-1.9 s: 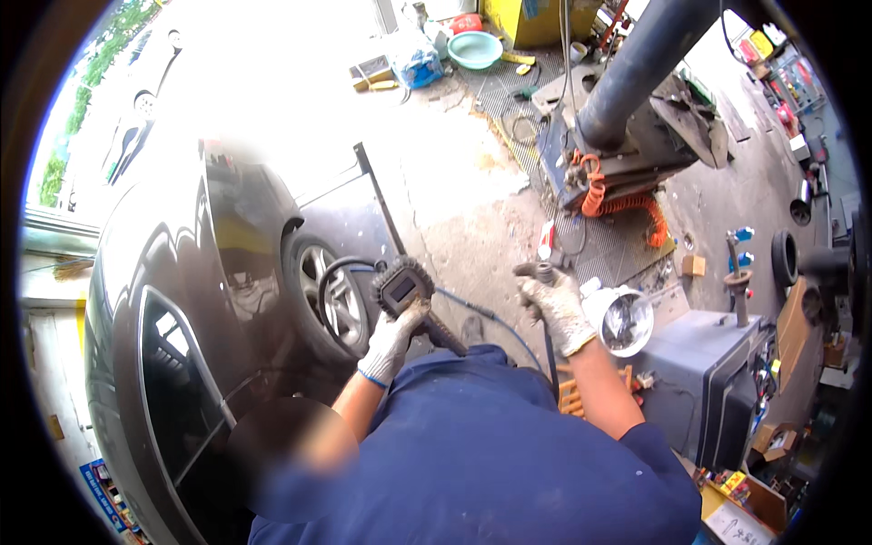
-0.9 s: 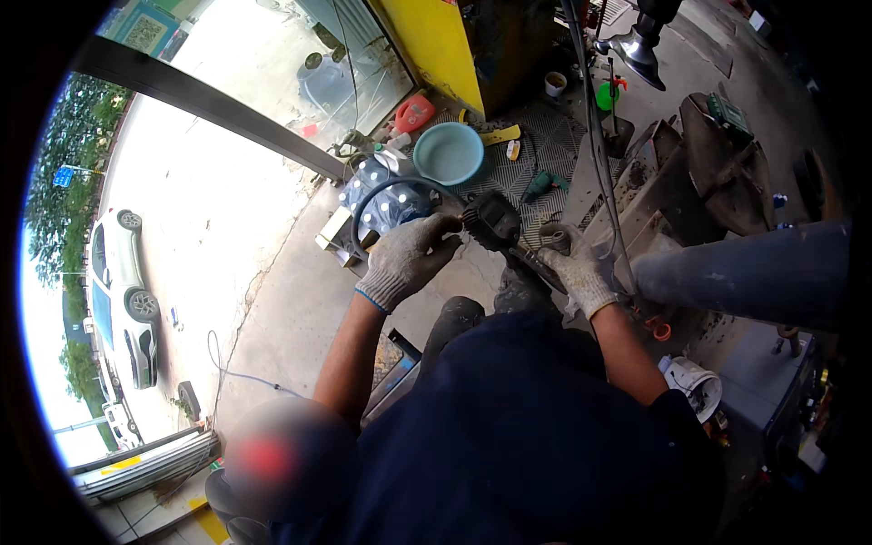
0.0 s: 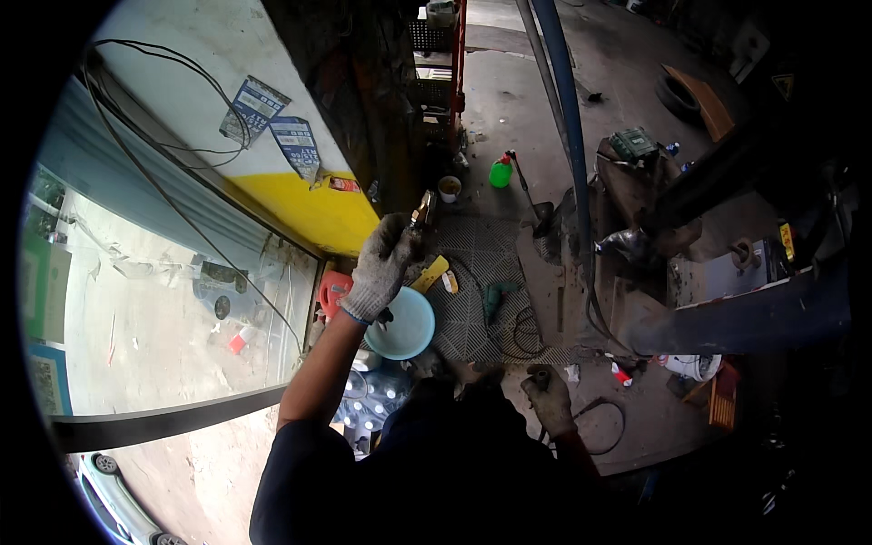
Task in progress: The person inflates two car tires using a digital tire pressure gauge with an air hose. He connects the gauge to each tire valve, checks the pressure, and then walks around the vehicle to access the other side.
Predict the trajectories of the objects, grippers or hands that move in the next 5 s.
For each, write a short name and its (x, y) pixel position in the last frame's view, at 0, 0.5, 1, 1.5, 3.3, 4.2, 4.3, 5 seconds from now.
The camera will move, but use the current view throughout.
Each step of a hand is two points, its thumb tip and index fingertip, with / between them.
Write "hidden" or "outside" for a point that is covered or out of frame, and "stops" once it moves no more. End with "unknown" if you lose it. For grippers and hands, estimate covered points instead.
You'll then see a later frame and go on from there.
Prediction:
digital tire pressure gauge: (414, 234) (405, 170) (379, 120) (384, 164) hidden hidden hidden hidden
blue air hose: (606, 406) (601, 411) (598, 405) (577, 426) (617, 537) outside outside outside
left hand: (413, 233)/(416, 225) (349, 60)/(338, 59) (354, 55)/(339, 55) (458, 356)/(471, 332) (639, 534)/(634, 529) outside outside outside
right hand: (525, 384)/(528, 373) (506, 375)/(510, 363) (505, 385)/(512, 374) (478, 370)/(485, 361) (589, 535)/(591, 536) outside outside outside

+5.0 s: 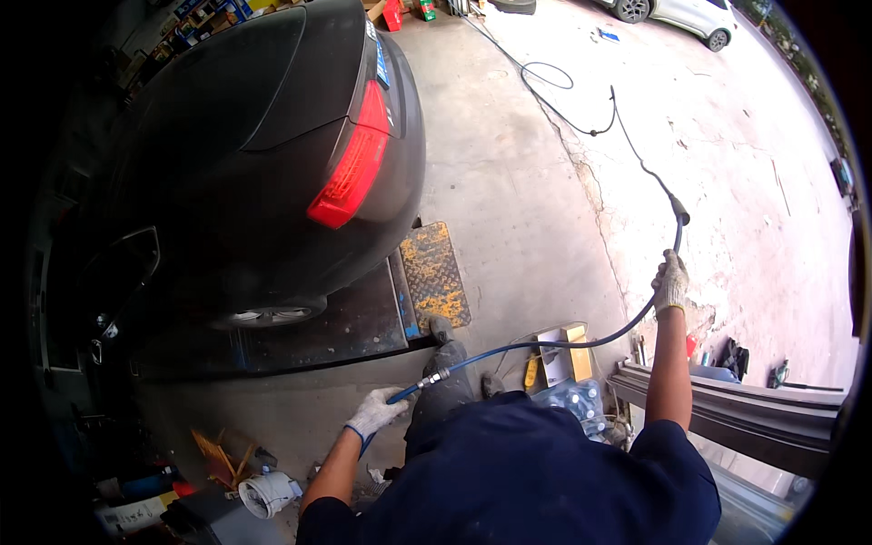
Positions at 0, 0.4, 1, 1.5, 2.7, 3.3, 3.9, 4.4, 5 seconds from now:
blue air hose: (559, 345) (512, 278) (540, 142) (502, 15) outside outside outside outside outside
left hand: (406, 403)/(410, 398) (417, 258)/(421, 257) (487, 67)/(488, 73) outside/(483, 1) outside outside outside outside outside
right hand: (669, 250)/(666, 254) (623, 293)/(618, 301) (618, 214)/(617, 211) (523, 7)/(524, 9) outside outside outside outside outside

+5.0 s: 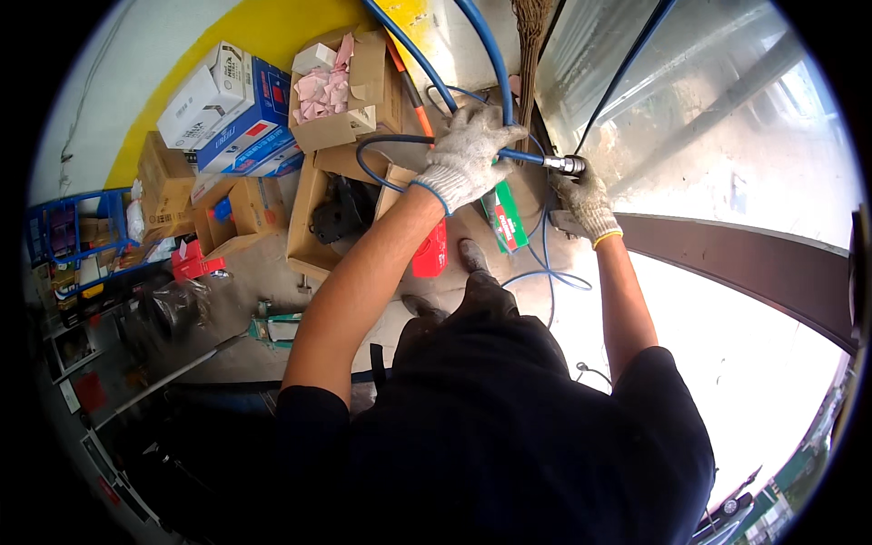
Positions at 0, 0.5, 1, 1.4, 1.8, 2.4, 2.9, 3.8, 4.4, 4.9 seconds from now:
blue air hose: (501, 95) (438, 200) (438, 200) (438, 200) (438, 200) (438, 200) (438, 200) hidden hidden hidden
left hand: (504, 163)/(509, 134) (368, 330)/(357, 324) (473, 437)/(476, 438) (498, 448)/(503, 445) (490, 447)/(493, 444) (482, 435)/(489, 426) (485, 442)/(492, 434) (563, 480)/(566, 472) (584, 512)/(587, 507) (595, 529)/(597, 524)
right hand: (560, 177)/(568, 165) (487, 219)/(489, 208) (362, 305)/(357, 299) (394, 434)/(385, 428) (397, 446)/(392, 439) (324, 351)/(326, 346) (340, 442)/(340, 436) (451, 493)/(451, 488) (514, 541)/(513, 538) outside

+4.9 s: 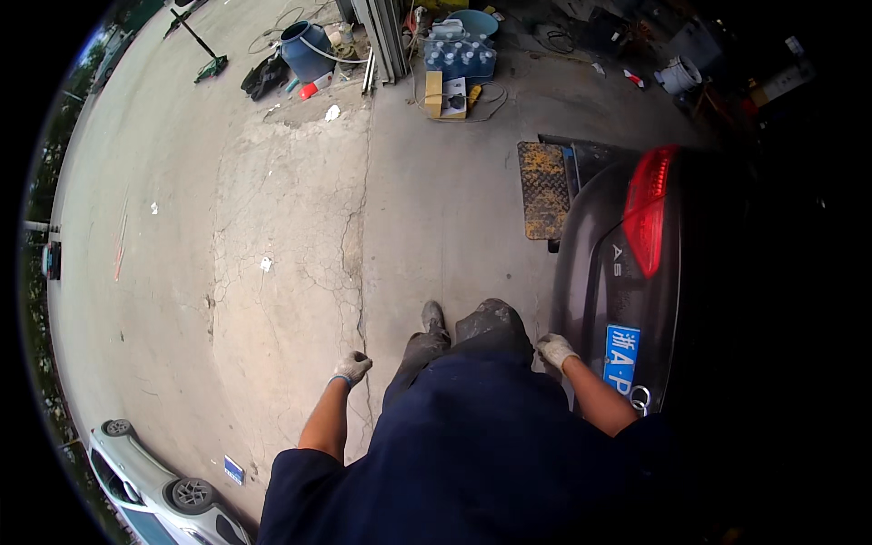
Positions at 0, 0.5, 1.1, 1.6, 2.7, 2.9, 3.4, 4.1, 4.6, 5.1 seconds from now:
left hand: (371, 360)/(366, 360) (419, 164)/(414, 167) (477, 40)/(473, 41) (611, 36)/(606, 37) (741, 96)/(738, 96) (738, 95)/(731, 93) (770, 128)/(766, 127) (780, 133)/(777, 132) (798, 148)/(795, 146) (825, 183)/(822, 183)
right hand: (538, 345)/(536, 346) (560, 233)/(559, 237) (608, 125)/(604, 125) (648, 126)/(645, 129) (734, 155)/(733, 157) (763, 178)/(763, 180) (774, 185)/(773, 186) (798, 191)/(798, 192) (799, 185)/(797, 189) (825, 182)/(822, 187)

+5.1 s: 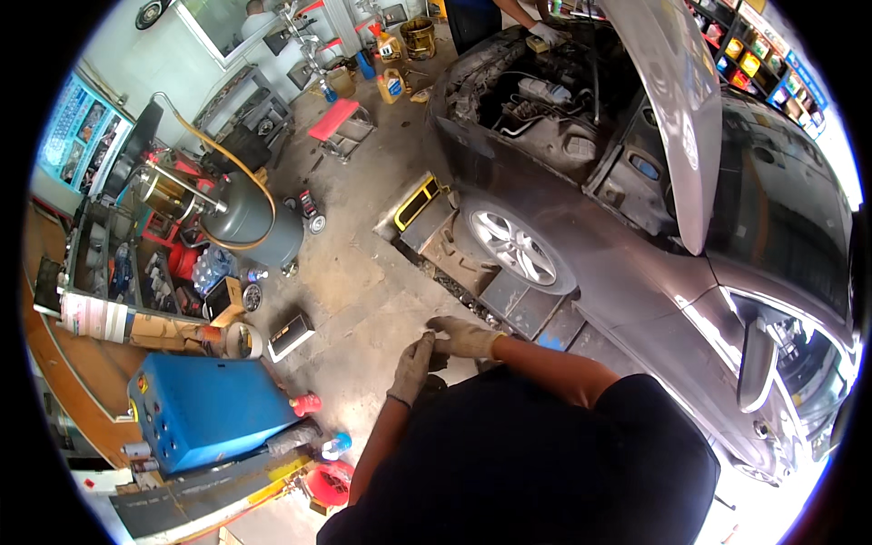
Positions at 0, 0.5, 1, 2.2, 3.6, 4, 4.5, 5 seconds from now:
work glove with yellow cuff: (465, 338) (377, 267) (395, 244) (414, 197) (408, 215) (420, 215) (428, 229) (422, 197)
work glove with blue cuff: (411, 369) (335, 275) (372, 233) (402, 195) (379, 210) (380, 209) (377, 213) (386, 192)
left hand: (426, 337)/(437, 346) (348, 247)/(358, 265) (395, 214)/(396, 231) (419, 179)/(420, 188) (409, 196)/(424, 207) (400, 222)/(417, 214) (398, 216)/(416, 205) (416, 199)/(421, 176)
right hand: (432, 344)/(434, 324) (353, 255)/(362, 265) (393, 217)/(384, 215) (402, 189)/(412, 182) (414, 213)/(416, 223) (423, 224)/(420, 228) (432, 216)/(432, 222) (426, 195)/(423, 202)

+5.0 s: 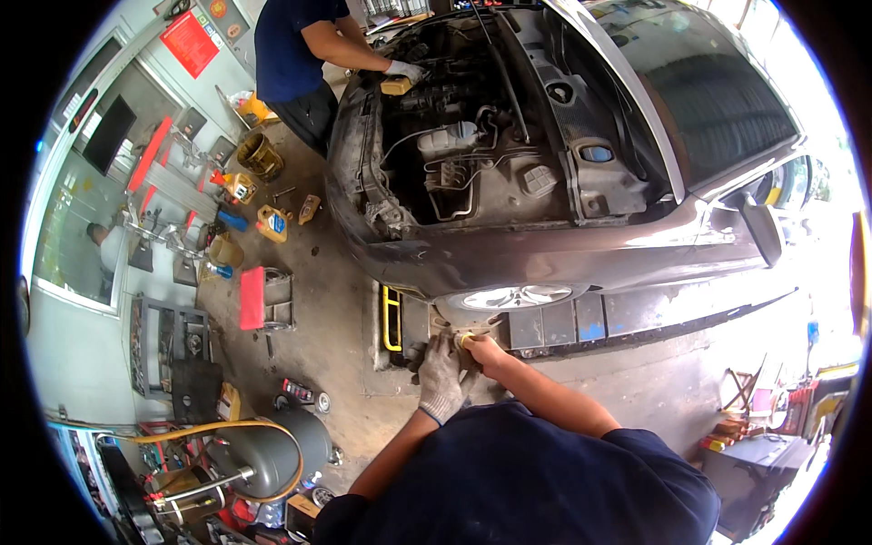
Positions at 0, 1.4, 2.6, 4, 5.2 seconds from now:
work glove with yellow cuff: (465, 349) (484, 342) (520, 300) (330, 413) (234, 229)
work glove with blue cuff: (440, 379) (463, 369) (466, 336) (323, 414) (229, 236)
left hand: (474, 363)/(457, 337) (477, 386)/(469, 384) (463, 333)/(453, 339) (319, 408)/(352, 419) (235, 241)/(240, 240)
right hand: (460, 339)/(457, 345) (481, 335)/(486, 335) (521, 313)/(512, 311) (346, 415)/(346, 413) (234, 241)/(227, 233)

